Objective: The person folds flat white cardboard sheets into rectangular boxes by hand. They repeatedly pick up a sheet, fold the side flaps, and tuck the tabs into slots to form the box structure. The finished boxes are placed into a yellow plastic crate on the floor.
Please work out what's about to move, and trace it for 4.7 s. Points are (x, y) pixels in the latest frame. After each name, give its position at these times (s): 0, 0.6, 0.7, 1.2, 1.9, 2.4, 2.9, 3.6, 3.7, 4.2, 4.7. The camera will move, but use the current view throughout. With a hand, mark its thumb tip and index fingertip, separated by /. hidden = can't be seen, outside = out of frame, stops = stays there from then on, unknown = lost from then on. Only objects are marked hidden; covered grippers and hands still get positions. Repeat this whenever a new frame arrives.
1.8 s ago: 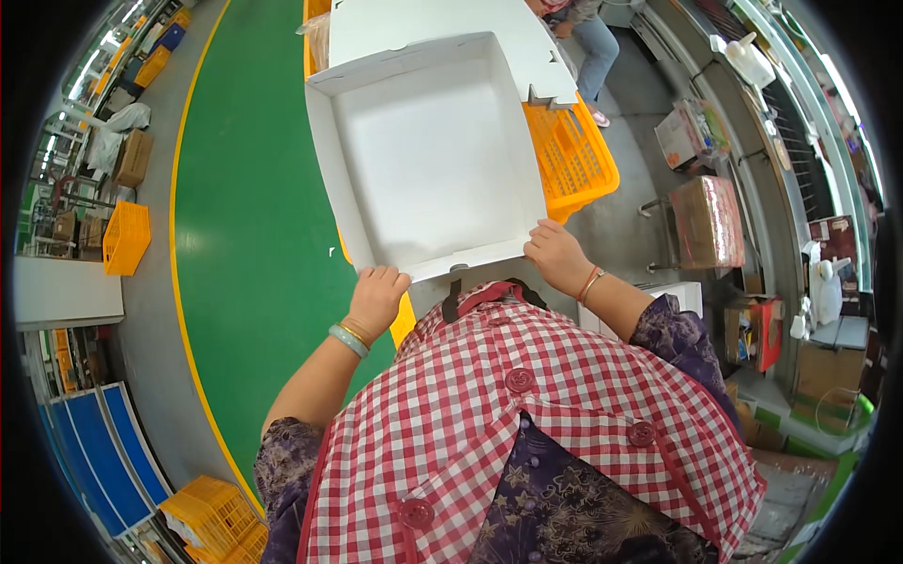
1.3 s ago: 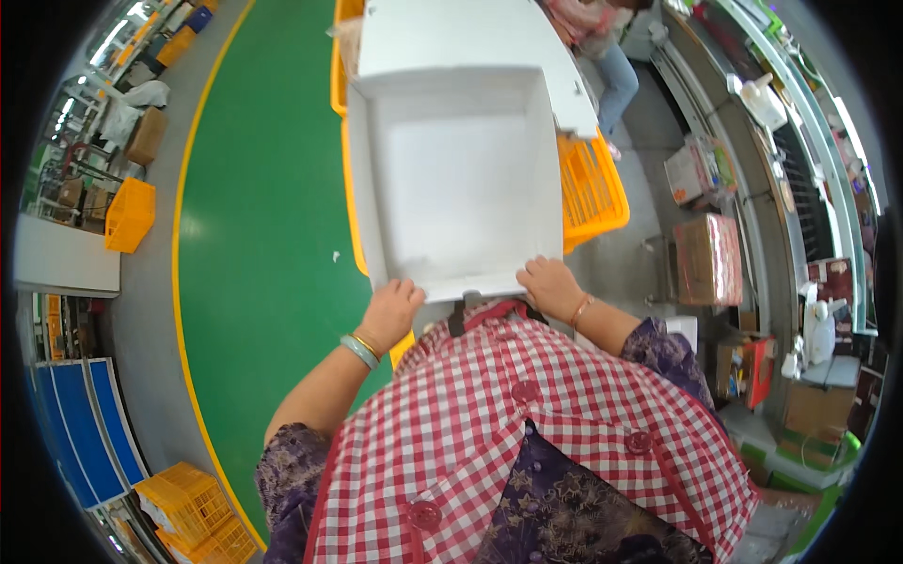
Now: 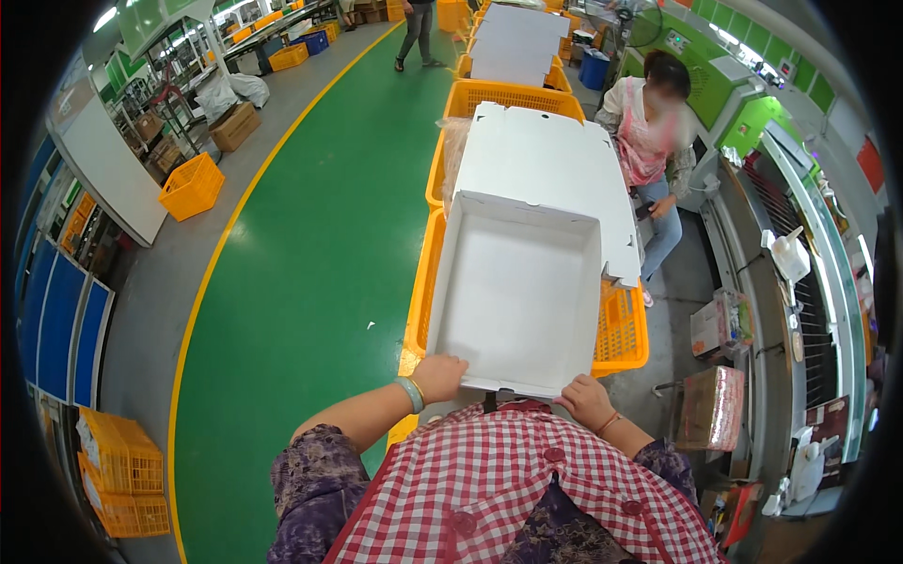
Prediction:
left hand: (454, 383)/(458, 373) (448, 391)/(444, 381) (448, 389)/(444, 380) (437, 382)/(432, 376) (437, 384)/(437, 375) (432, 383)/(427, 381) (444, 383)/(445, 375) (497, 384)/(498, 376) (497, 387)/(500, 379) (484, 379)/(487, 372) (446, 374)/(458, 366)
right hand: (556, 404)/(570, 401) (548, 412)/(561, 411) (546, 411)/(559, 410) (539, 411)/(550, 411) (549, 408)/(550, 406) (549, 405)/(549, 402) (549, 406)/(547, 399) (534, 399)/(543, 399) (530, 398)/(537, 397) (518, 390)/(526, 391) (549, 376)/(554, 370)

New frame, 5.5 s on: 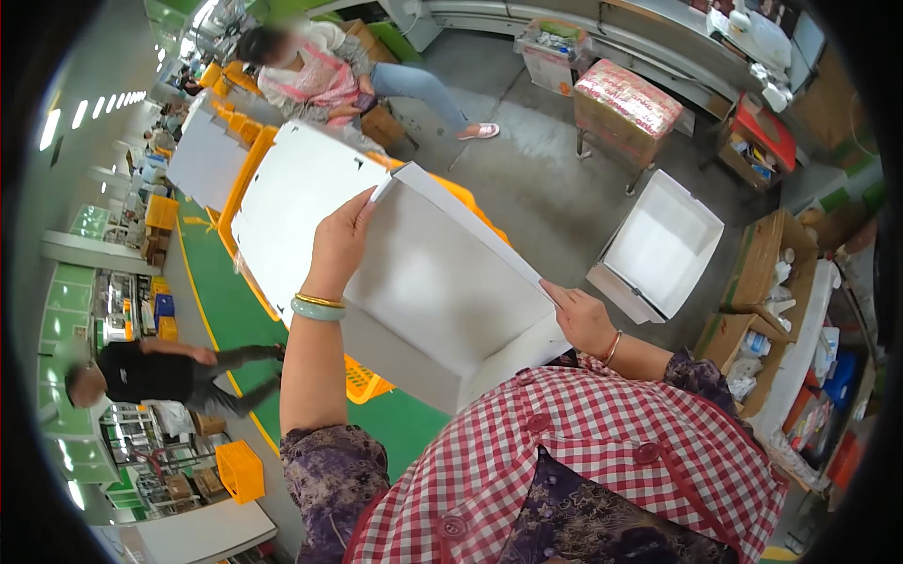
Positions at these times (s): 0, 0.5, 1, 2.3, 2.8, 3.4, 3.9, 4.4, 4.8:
white folded cardboard box: (437, 289) (593, 211) (666, 201) (687, 233) (679, 238) (673, 241) (665, 244) (663, 256) (663, 256)
left hand: (372, 205)/(372, 193) (536, 90)/(544, 67) (656, 110)/(661, 82) (616, 242)/(616, 233) (595, 246)/(595, 235) (597, 254)/(592, 250) (595, 259)/(590, 256) (588, 286)/(576, 271) (551, 343)/(543, 338)
right hand: (561, 309)/(547, 281) (648, 277)/(643, 245) (683, 286)/(684, 263) (702, 307)/(705, 306) (689, 301)/(689, 304) (677, 316)/(677, 320) (669, 322)/(666, 330) (656, 339)/(655, 347) (640, 373)/(643, 373)

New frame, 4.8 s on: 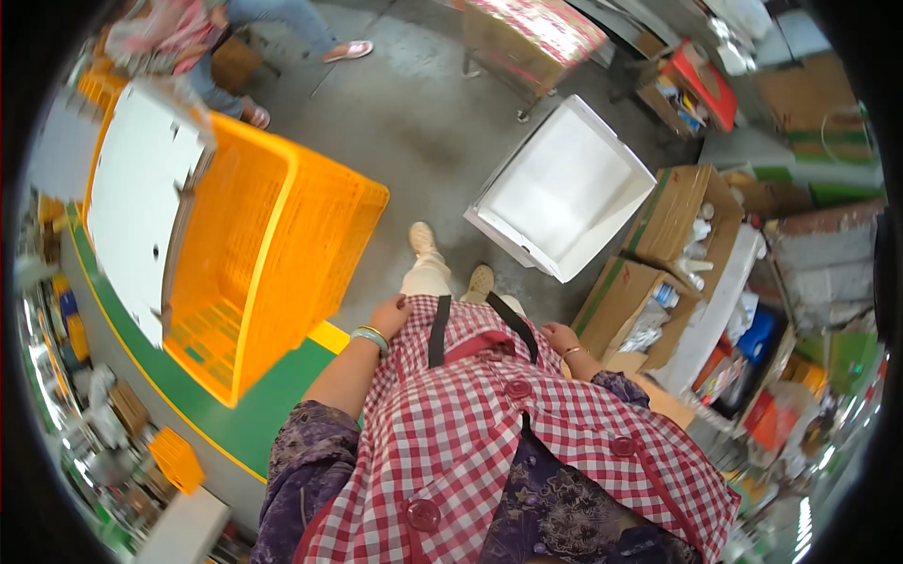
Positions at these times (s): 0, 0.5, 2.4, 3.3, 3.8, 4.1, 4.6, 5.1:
white die-cut cardboard sheet: (138, 204) (138, 204) (128, 184) (133, 192) (131, 176) (125, 183) (137, 176) (142, 192)
left hand: (413, 307)/(404, 297) (361, 311)/(359, 299) (201, 295)/(204, 302) (194, 297)/(198, 299) (196, 270)/(199, 286) (198, 272)/(198, 287) (217, 258)/(208, 271) (215, 311)/(216, 311)
right hand: (540, 328)/(545, 324) (519, 287)/(525, 285) (278, 63)/(289, 65) (308, 78)/(315, 64) (296, 71)/(315, 64) (287, 62)/(307, 52) (329, 47)/(344, 37) (351, 80)/(364, 88)

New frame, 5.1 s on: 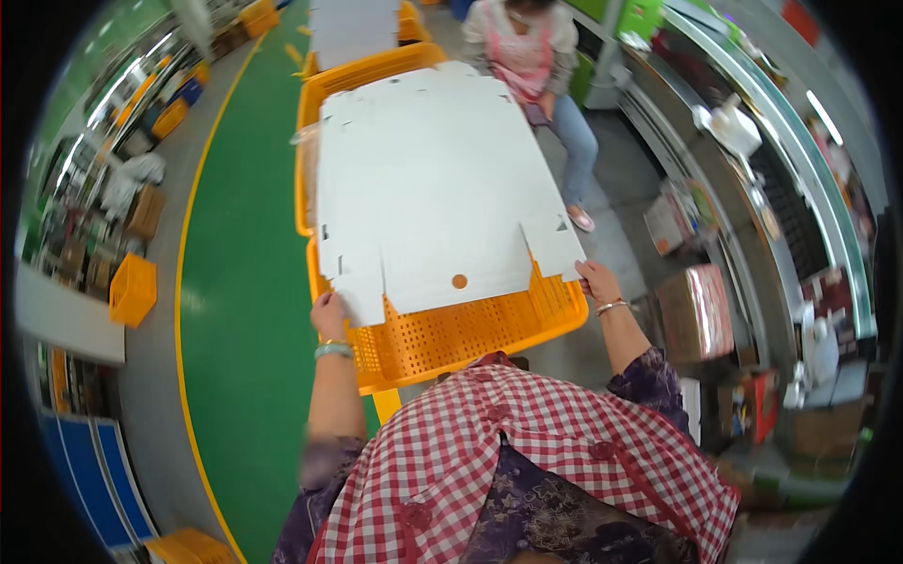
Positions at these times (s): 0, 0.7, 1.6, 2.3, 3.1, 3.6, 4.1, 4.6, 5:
white die-cut cardboard sheet: (437, 190) (441, 207) (440, 276) (493, 316) (500, 341) (474, 379) (464, 395) (462, 390) (477, 344)
left hand: (336, 294)/(332, 292) (215, 317)/(220, 316) (309, 237)/(310, 225) (392, 291)/(391, 279) (434, 349)/(429, 336) (408, 396)/(402, 387) (409, 416)/(403, 396) (410, 417)/(406, 399) (375, 387)/(372, 365)
right hand: (577, 261)/(577, 271) (570, 261)/(567, 239) (537, 210)/(542, 195) (607, 224)/(618, 208) (579, 334)/(608, 316) (525, 419)/(540, 403) (493, 437)/(517, 422) (491, 435)/(513, 420) (528, 406)/(543, 394)

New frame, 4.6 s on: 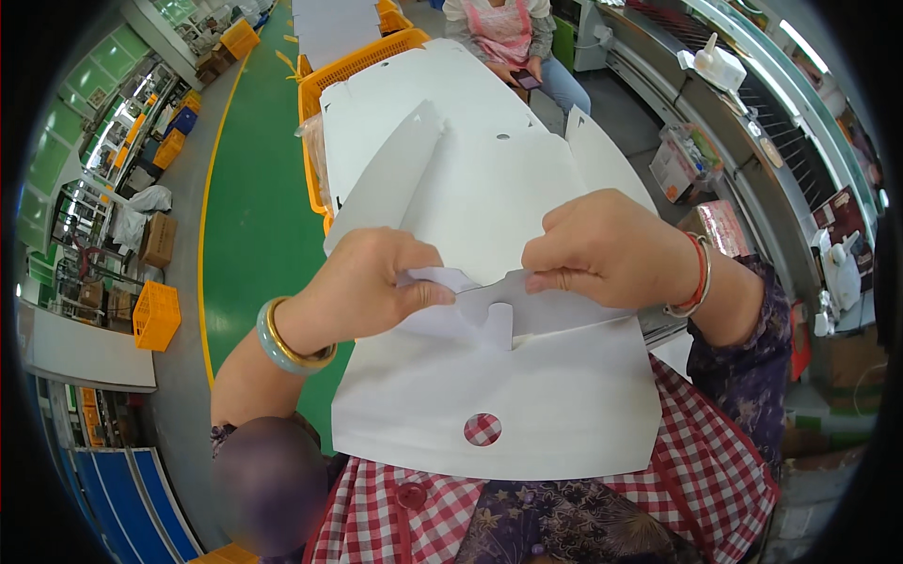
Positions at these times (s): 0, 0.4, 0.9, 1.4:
white die-cut cardboard sheet: (494, 254) (501, 220) (483, 187) (462, 206)
left hand: (443, 303)/(436, 284) (402, 288)/(398, 259) (408, 307)/(406, 246) (371, 350)/(374, 324)
right hand: (533, 292)/(552, 276) (563, 279)/(575, 266) (578, 275)/(588, 265) (600, 312)/(574, 294)

